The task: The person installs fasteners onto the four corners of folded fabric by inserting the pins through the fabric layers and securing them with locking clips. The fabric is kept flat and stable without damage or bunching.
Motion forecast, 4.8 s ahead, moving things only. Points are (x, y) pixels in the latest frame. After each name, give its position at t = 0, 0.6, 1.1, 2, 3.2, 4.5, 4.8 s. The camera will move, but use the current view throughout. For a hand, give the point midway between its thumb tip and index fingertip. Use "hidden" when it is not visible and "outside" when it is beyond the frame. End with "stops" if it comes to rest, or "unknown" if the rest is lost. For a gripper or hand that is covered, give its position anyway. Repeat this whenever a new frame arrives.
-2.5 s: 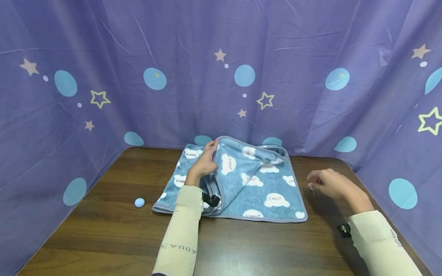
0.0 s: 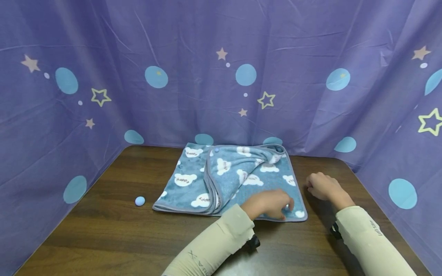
blue bear-print blanket: (233, 183) (234, 183) (233, 183) (229, 178) (217, 175) stops
small fastener pin: hidden hidden hidden (311, 180) (292, 161) hidden hidden
left hand: (282, 217) (281, 219) (280, 215) (283, 191) (256, 154) (261, 152) (262, 153)
right hand: (306, 191) (304, 188) (305, 187) (306, 182) (285, 164) (264, 163) (262, 161)

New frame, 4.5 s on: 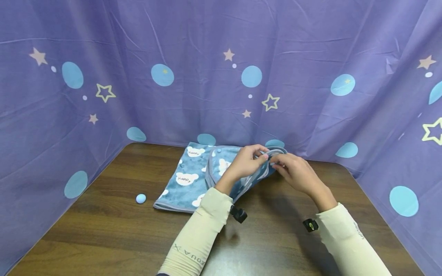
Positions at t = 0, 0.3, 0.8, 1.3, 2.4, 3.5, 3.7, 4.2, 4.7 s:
left hand: (264, 154) (265, 155) (265, 156) (265, 156) (261, 154) (185, 174) (170, 180) (145, 196) (139, 198)

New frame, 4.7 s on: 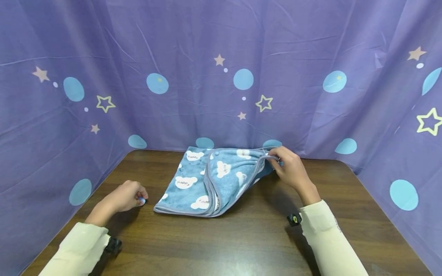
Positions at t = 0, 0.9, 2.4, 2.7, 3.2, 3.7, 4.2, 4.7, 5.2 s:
round light blue locking clip: (142, 201) (155, 176) (241, 154) (252, 152) (257, 152) (260, 155) (265, 156) (269, 163) hidden
left hand: (139, 202) (153, 176) (239, 154) (250, 151) (255, 150) (257, 154) (257, 155) (263, 173) (265, 186)
right hand: (264, 158) (264, 159) (259, 161) (259, 162) (259, 163) (260, 161) (263, 162) (269, 167) (277, 181)

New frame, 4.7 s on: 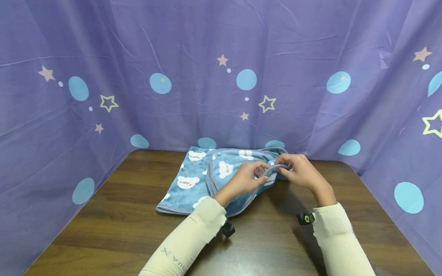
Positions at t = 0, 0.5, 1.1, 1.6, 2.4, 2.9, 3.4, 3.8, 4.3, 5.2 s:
blue bear-print blanket: (222, 180) (225, 182) (233, 185) (234, 186) stops
round light blue locking clip: (271, 163) hidden hidden (291, 209) (295, 211) stops
left hand: (265, 174) (267, 187) (232, 176) (196, 166) (175, 176) (173, 181) stops
right hand: (272, 168) (280, 181) (294, 203) (299, 215) (300, 227) (285, 205) (252, 179) (230, 162) (211, 156) (208, 159)

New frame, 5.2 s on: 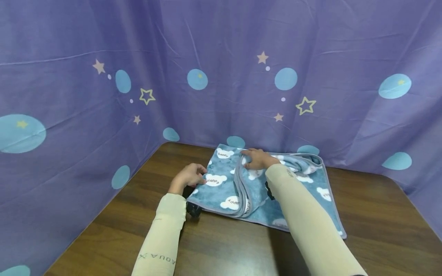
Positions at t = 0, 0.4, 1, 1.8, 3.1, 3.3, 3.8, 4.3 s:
right hand: (237, 158) (237, 160) (238, 162) (249, 159) (329, 205) (333, 215) (338, 228) (336, 233)

